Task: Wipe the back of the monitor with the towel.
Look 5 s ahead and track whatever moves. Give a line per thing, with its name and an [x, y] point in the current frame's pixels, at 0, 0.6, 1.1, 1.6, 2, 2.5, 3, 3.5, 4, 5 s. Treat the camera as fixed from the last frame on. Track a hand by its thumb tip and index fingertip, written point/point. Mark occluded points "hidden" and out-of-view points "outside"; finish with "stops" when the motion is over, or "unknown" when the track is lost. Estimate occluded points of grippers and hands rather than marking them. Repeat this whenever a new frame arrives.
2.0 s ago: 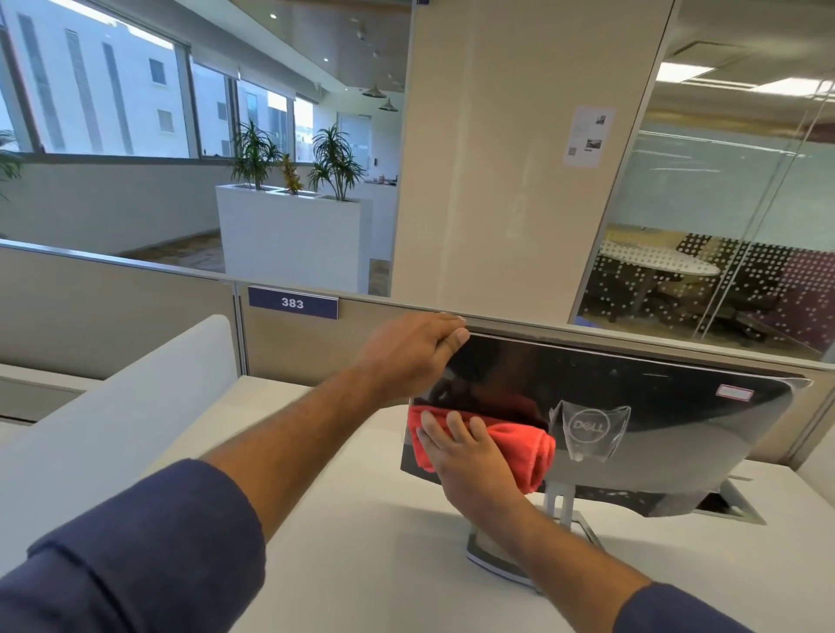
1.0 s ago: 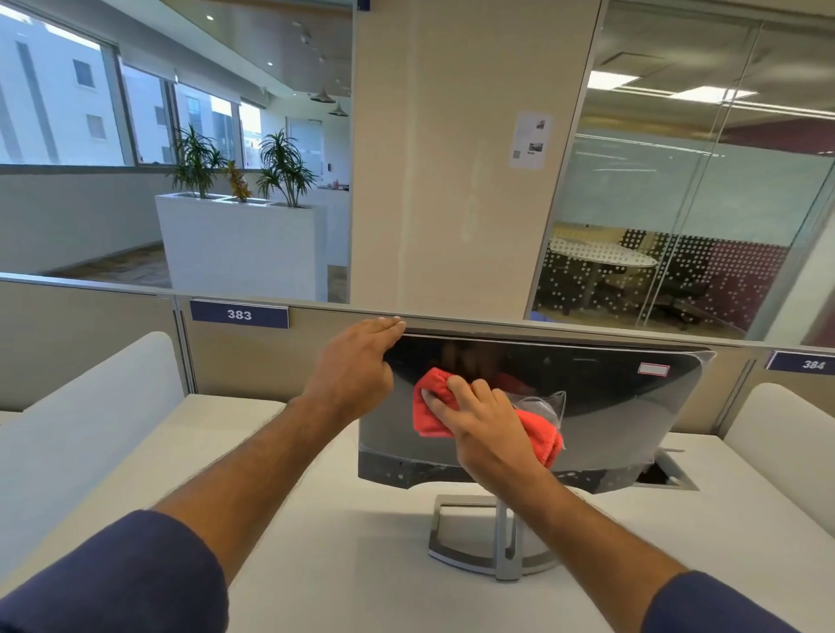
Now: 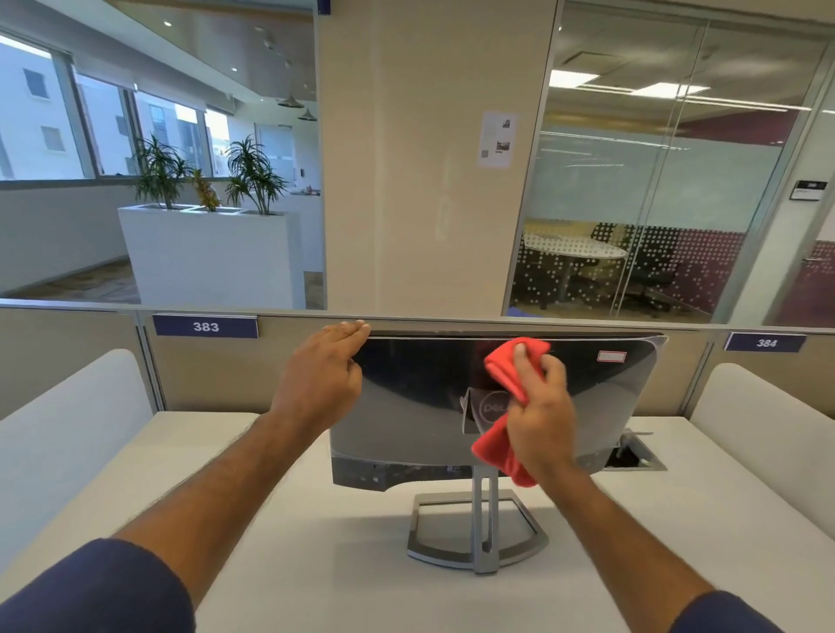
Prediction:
red towel: [509, 407] [479, 378] [460, 382] [404, 372] [438, 436] [441, 410] [413, 428] [413, 478] [395, 504] [399, 536]
left hand: [346, 356]/[365, 323] [339, 354]/[364, 324] [330, 357]/[363, 323] [358, 327]/[373, 325] [360, 338]/[365, 327] [356, 340]/[362, 330] [354, 339]/[361, 328] [355, 342]/[361, 328] stops
right hand: [513, 393]/[524, 346] [481, 360]/[484, 315] [464, 364]/[469, 318] [383, 377]/[374, 323] [407, 461]/[373, 420] [427, 413]/[429, 367] [398, 442]/[395, 396] [383, 505]/[360, 463] [352, 505]/[342, 490] [384, 527]/[364, 484]

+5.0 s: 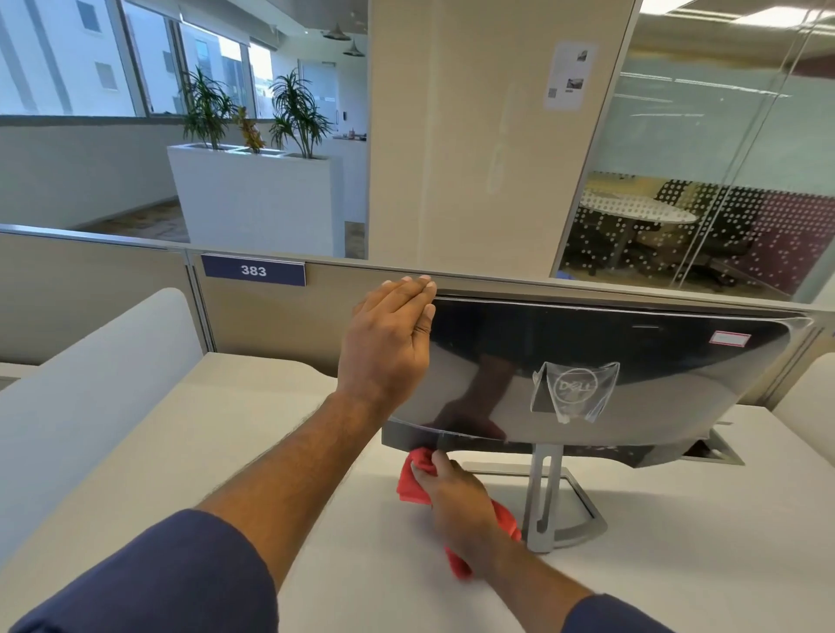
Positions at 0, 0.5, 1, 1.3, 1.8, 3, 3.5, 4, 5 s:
red towel: [450, 506] [484, 552] [461, 496] [451, 490] [455, 507] [432, 529] [456, 538] [577, 380] [748, 364]
Dell monitor: [569, 384] [574, 387] [573, 386] [571, 386] [571, 385] [571, 385] [579, 388] [582, 393] [593, 387]
left hand: [425, 305]/[426, 282] [441, 307]/[433, 280] [446, 310]/[430, 281] [447, 311]/[431, 282] [446, 309]/[431, 282] [438, 307]/[429, 280] [437, 307]/[431, 286] [502, 310]/[493, 284] [571, 320]/[565, 289]
right hand: [434, 495]/[415, 449] [509, 500]/[511, 491] [502, 446]/[497, 452] [485, 442]/[493, 442] [482, 449]/[495, 439] [443, 483]/[434, 463] [450, 484]/[447, 454] [556, 399]/[573, 349] [733, 381]/[723, 330]

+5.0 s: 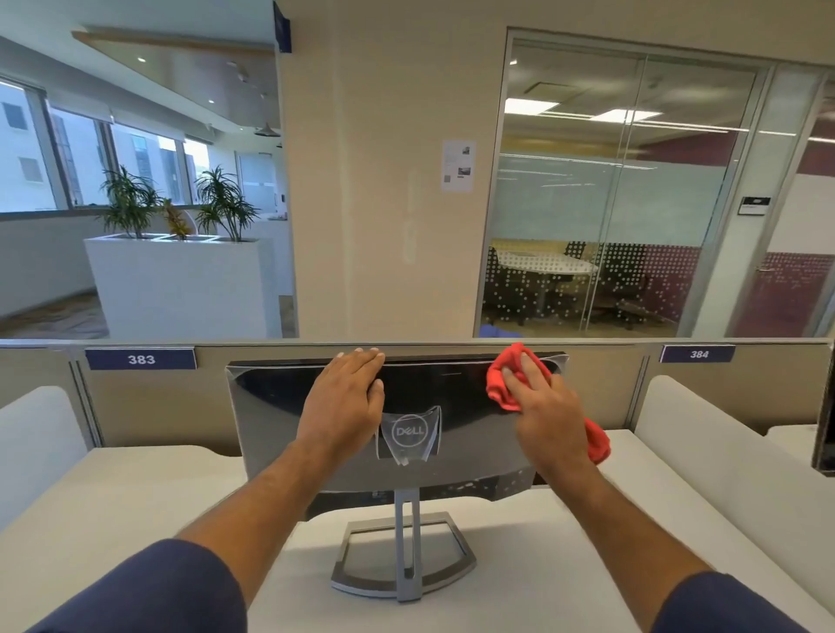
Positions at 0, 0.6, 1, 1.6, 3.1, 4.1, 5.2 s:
red towel: [528, 395] [535, 392] [555, 396] [521, 394] [553, 385] [545, 486] [531, 518]
Dell monitor: [404, 431] [414, 431] [414, 432] [419, 429] stops
left hand: [378, 377]/[380, 352] [421, 372]/[425, 349] [432, 375]/[424, 353] [426, 374]/[422, 354] stops
right hand: [522, 411]/[508, 371] [532, 402]/[512, 360] [552, 394]/[550, 353] [520, 405]/[525, 357] [552, 385]/[561, 350] [546, 462]/[543, 434] [518, 508]/[508, 491]

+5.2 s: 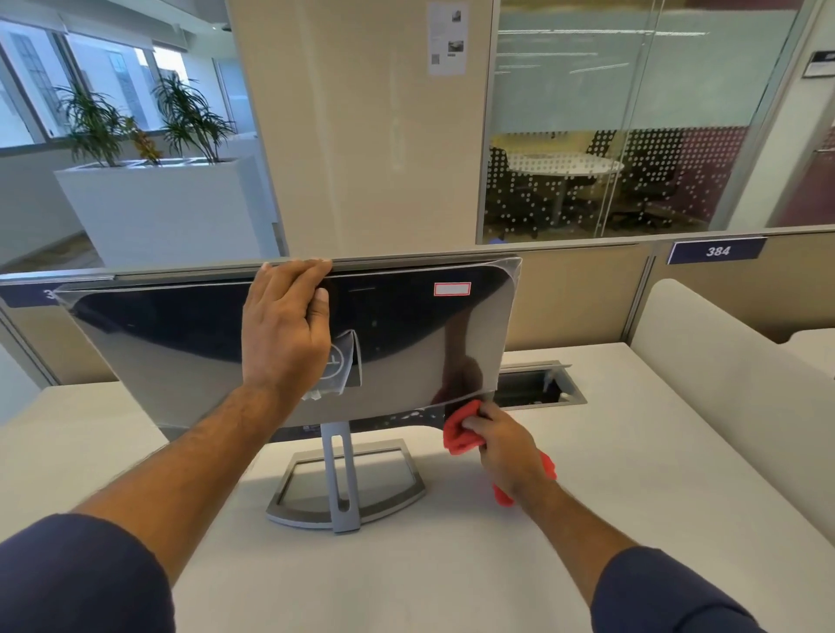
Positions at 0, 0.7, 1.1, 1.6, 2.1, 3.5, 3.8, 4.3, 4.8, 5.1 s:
red towel: [483, 446] [478, 477] [451, 438] [440, 448] [420, 455] [442, 462] [488, 469] [474, 483] [435, 472] [374, 394]
left hand: [320, 289]/[322, 263] [321, 292]/[320, 262] [321, 294]/[319, 262] [323, 294]/[319, 263] [322, 294]/[319, 262] [324, 293]/[320, 261] [322, 293]/[319, 260] [320, 294]/[319, 261] [311, 298]/[317, 261] [279, 299]/[279, 259]
right hand: [469, 436]/[459, 419] [482, 430]/[471, 435] [433, 455]/[438, 417] [419, 493]/[427, 435] [399, 462]/[411, 417] [415, 498]/[424, 437] [462, 467]/[491, 417] [480, 452]/[474, 450] [413, 463]/[423, 428] [354, 410]/[375, 356]

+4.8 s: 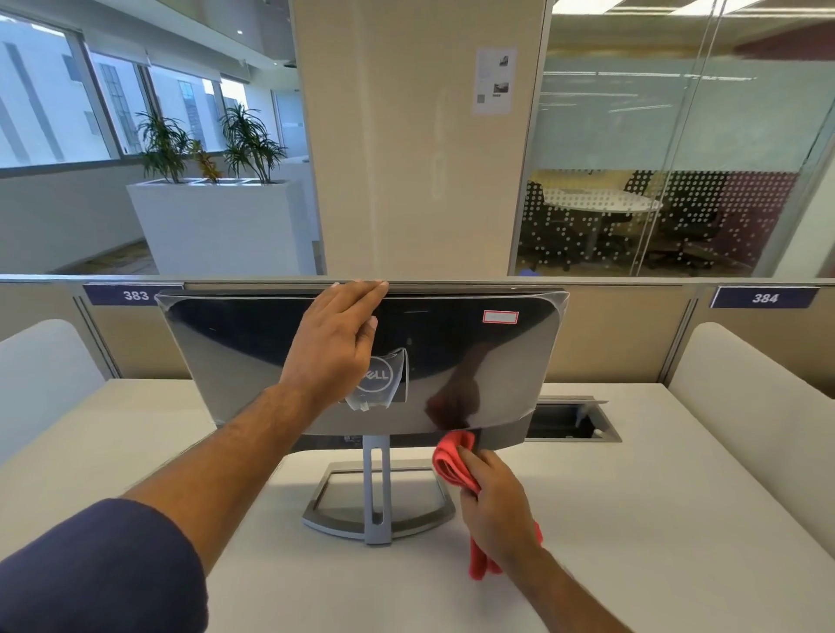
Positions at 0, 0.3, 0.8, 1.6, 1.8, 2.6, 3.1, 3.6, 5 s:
red towel: [470, 493] [406, 417] [364, 466] [350, 527] [343, 497] [266, 507] [296, 531] [331, 550] outside
Dell monitor: [370, 373] [368, 376] [365, 376] [354, 374] [349, 372] [334, 371] [333, 369] [339, 372] [358, 379]
left hand: [372, 316]/[380, 283] [346, 316]/[347, 280] [289, 317]/[287, 282] [284, 316]/[288, 286] [285, 317]/[289, 287] [282, 324]/[285, 288] [285, 325]/[287, 288] [288, 324]/[286, 286] [282, 333]/[286, 287]
right hand: [449, 482]/[460, 449] [401, 424]/[423, 374] [370, 478]/[374, 426] [358, 535]/[350, 485] [366, 526]/[378, 459] [307, 504]/[316, 453] [311, 555]/[303, 515] [338, 563]/[333, 529] outside/[445, 612]

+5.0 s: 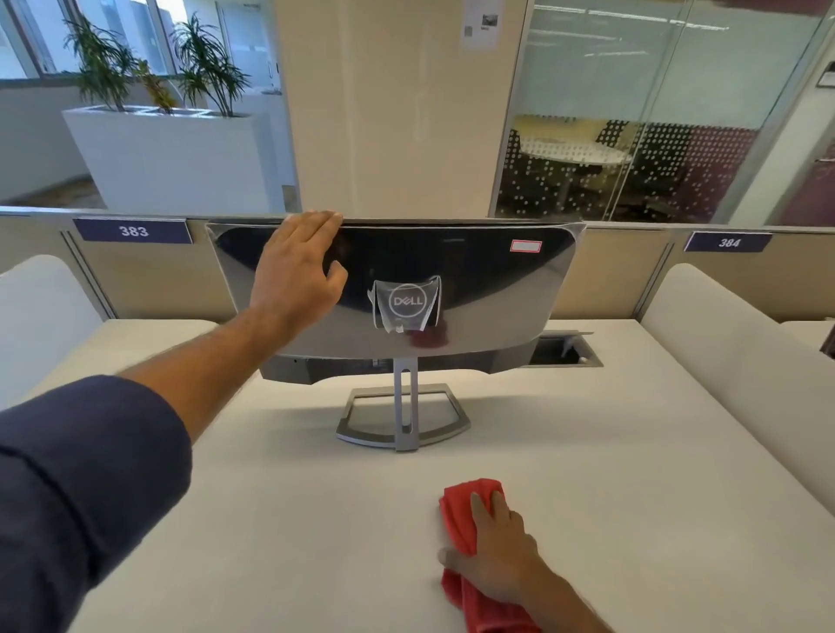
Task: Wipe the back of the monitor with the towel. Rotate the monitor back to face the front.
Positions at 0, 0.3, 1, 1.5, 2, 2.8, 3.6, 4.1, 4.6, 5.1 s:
red towel: [478, 555] [481, 574] [489, 531] stops
Dell monitor: [404, 301] [404, 304] [404, 302] [403, 300] [395, 307] [400, 341] [430, 327] [434, 326] [450, 343] [426, 331]
left hand: [337, 258]/[335, 215] [346, 259]/[336, 216] [343, 259]/[336, 211] [346, 261]/[338, 213] [346, 253]/[346, 235] [390, 254]/[402, 237] [391, 247]/[426, 201] [417, 240]/[467, 222] [403, 236]/[448, 220] [361, 235]/[410, 211]
right hand: [440, 548]/[474, 492] [472, 520]/[480, 481] [455, 322]/[460, 293] [450, 241]/[453, 230] [434, 251]/[450, 218] [426, 217]/[466, 250] [430, 228]/[434, 241] [436, 248]/[441, 251] [445, 254]/[443, 256] [463, 243]/[459, 255]

